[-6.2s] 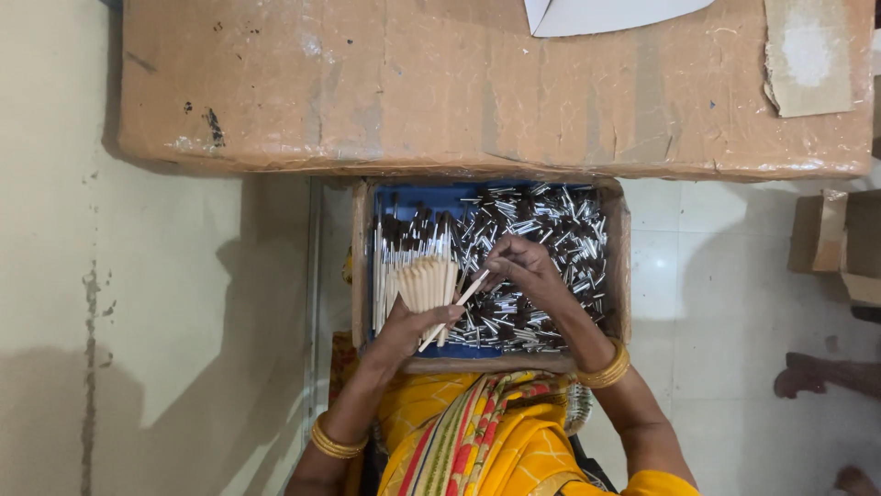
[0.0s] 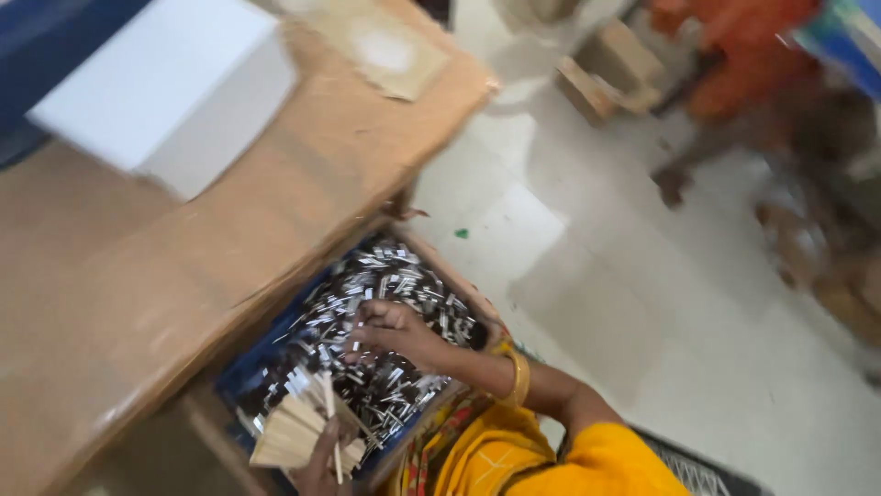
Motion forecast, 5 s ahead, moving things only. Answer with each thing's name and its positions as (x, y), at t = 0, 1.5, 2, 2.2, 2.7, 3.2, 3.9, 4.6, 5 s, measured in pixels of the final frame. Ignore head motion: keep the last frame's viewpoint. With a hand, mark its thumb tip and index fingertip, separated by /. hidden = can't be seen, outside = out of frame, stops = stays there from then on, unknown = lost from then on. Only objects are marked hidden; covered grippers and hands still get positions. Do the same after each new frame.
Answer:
bundle of wooden brush handles: (300, 435) (326, 434) (277, 458) (274, 434) (290, 421) (315, 425) (294, 421) (292, 424) (323, 427)
left hand: (339, 435)/(342, 422) (341, 430)/(321, 423) (308, 442)/(301, 436) (302, 425)/(305, 415) (324, 406)/(314, 398) (333, 430)/(313, 418) (321, 410)/(323, 397) (324, 416)/(325, 407) (331, 430)/(308, 416)
right hand: (360, 334)/(357, 333) (308, 363)/(310, 360) (281, 329)/(279, 320) (292, 333)/(292, 333) (303, 357)/(309, 357) (305, 317)/(286, 311) (305, 339)/(304, 342) (315, 354)/(317, 358) (303, 355)/(308, 350)

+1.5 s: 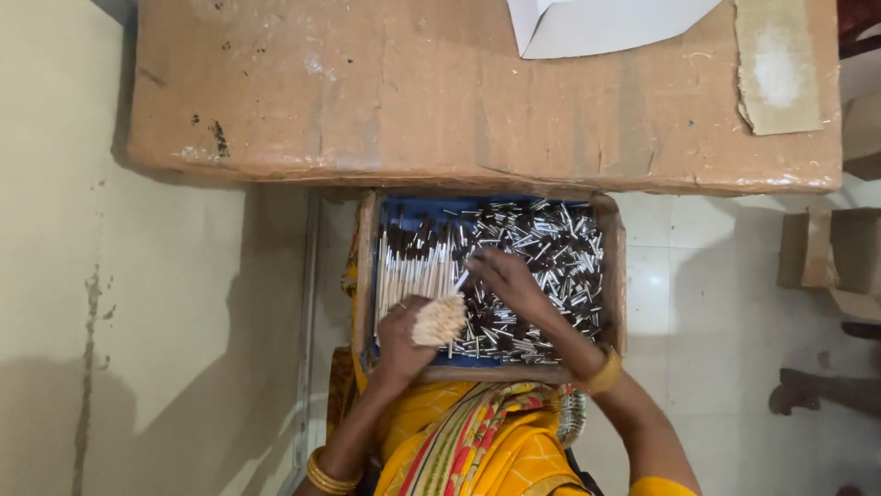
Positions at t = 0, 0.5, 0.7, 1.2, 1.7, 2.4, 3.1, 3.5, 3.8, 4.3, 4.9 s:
bundle of wooden brush handles: (438, 321) (387, 300) (401, 283) (414, 285) (412, 302) (413, 287) (418, 289) (431, 312) (404, 291) (395, 286) (413, 279)
left hand: (450, 328)/(441, 310) (417, 312)/(411, 302) (427, 297)/(427, 292) (444, 299)/(440, 286) (421, 319)/(414, 296) (438, 299)/(441, 291) (445, 307)/(447, 302) (434, 320)/(429, 295) (418, 306)/(406, 287) (424, 298)/(411, 283) (440, 295)/(445, 286)
right hand: (469, 262)/(468, 260) (468, 220)/(473, 212) (481, 231)/(479, 231) (478, 256)/(477, 259) (473, 224)/(466, 207) (490, 245)/(484, 246) (484, 261)/(480, 265) (462, 251)/(463, 251) (470, 208)/(465, 196) (477, 215)/(482, 206) (483, 248)/(482, 250)

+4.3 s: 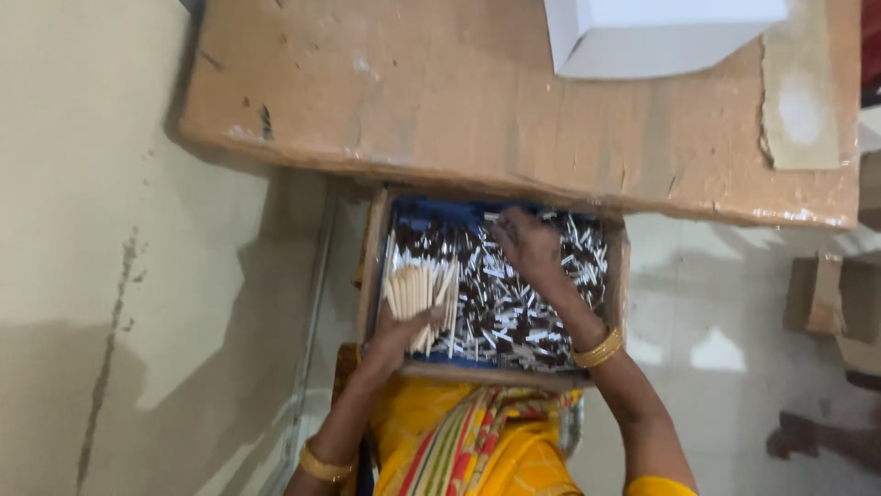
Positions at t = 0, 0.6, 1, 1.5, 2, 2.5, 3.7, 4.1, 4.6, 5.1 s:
bundle of wooden brush handles: (412, 296) (432, 291) (445, 316) (411, 287) (438, 284) (438, 306) (443, 300) (420, 306) (427, 279) (443, 294)
left hand: (440, 311)/(427, 295) (458, 309)/(462, 300) (447, 321)/(442, 299) (436, 303)/(432, 292) (466, 298)/(468, 292) (439, 316)/(433, 296) (456, 310)/(455, 296) (435, 316)/(427, 294) (457, 289)/(457, 282) (462, 302)/(460, 285)
right hand: (496, 233)/(502, 226) (501, 267)/(500, 268) (478, 253)/(475, 254) (490, 220)/(494, 212) (512, 255)/(507, 258) (483, 247)/(483, 240) (484, 265)/(482, 273) (476, 231)/(481, 232) (510, 237)/(517, 233) (483, 262)/(483, 266)

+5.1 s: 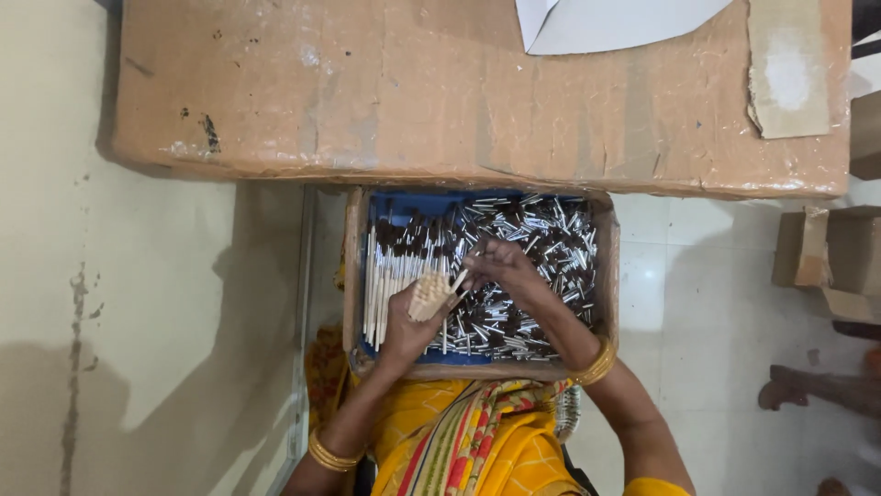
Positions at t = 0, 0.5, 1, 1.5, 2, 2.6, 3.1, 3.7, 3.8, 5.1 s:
bundle of wooden brush handles: (428, 296) (397, 301) (409, 289) (404, 308) (407, 285) (415, 287) (409, 287) (440, 300) (440, 305) (273, 256)
left hand: (449, 303)/(445, 285) (418, 311)/(405, 299) (443, 300)/(441, 293) (424, 317)/(415, 302) (437, 293)/(438, 285) (445, 298)/(444, 286) (441, 300)/(444, 292) (446, 309)/(439, 284) (445, 312)/(434, 291) (298, 227)/(288, 214)
right hand: (468, 259)/(469, 264) (479, 222)/(474, 216) (476, 252)/(474, 255) (456, 235)/(457, 231) (476, 248)/(473, 244) (475, 257)/(477, 251) (481, 263)/(478, 257) (473, 266)/(469, 268) (471, 268)/(467, 262) (409, 181)/(451, 149)

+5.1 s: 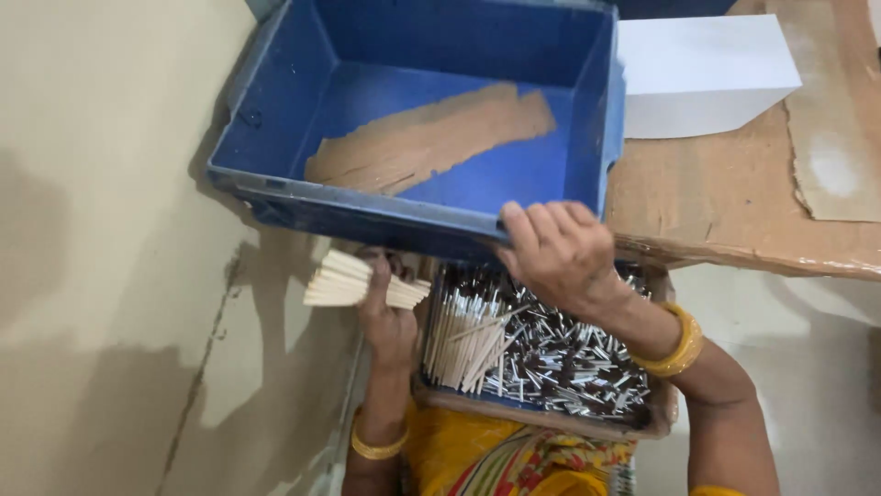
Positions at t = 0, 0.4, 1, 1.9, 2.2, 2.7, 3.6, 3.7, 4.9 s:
bundle of wooden brush handles: (358, 284) (364, 275) (401, 314) (447, 349) (460, 352) (456, 363) (459, 356) (466, 364) (461, 350)
large blue plastic crate with brown tape patch: (420, 124) (414, 132) (417, 167) stops
left hand: (382, 264)/(375, 254) (391, 257)/(382, 249) (432, 316)/(424, 301) (467, 362)/(458, 350) (483, 366)/(480, 350) (473, 382)/(459, 369) (483, 368)/(489, 368) (484, 370)/(482, 363) (485, 362)/(491, 357)
right hand: (480, 232)/(514, 212) (476, 247)/(504, 226) (525, 269)/(545, 252) (523, 303)/(520, 295) (517, 318)/(511, 319) (524, 328)/(519, 328) (522, 330)/(522, 332) (514, 333)/(514, 337) (524, 327)/(521, 329)

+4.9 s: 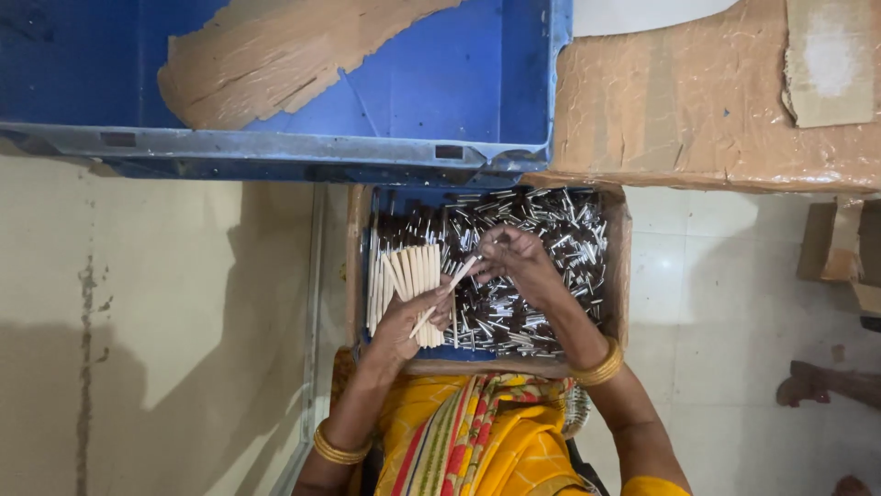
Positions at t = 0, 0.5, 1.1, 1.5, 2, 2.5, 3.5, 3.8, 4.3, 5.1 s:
bundle of wooden brush handles: (416, 280) (429, 307) (401, 279) (412, 279) (436, 307) (398, 288) (394, 295) (406, 286) (431, 313) (417, 290)
left hand: (443, 290)/(450, 283) (433, 309)/(427, 293) (431, 288)/(435, 279) (444, 290)/(448, 284) (434, 309)/(433, 289) (425, 300)/(430, 291) (419, 307)/(418, 297) (438, 293)/(441, 285) (435, 313)/(429, 299) (444, 300)/(451, 289)
right hand: (485, 245)/(482, 247) (474, 241)/(474, 246) (484, 226)/(484, 222) (486, 239)/(485, 243) (460, 241)/(461, 247) (476, 211)/(476, 205) (467, 204)/(467, 194) (474, 235)/(470, 236) (464, 255)/(463, 261) (487, 245)/(482, 246)

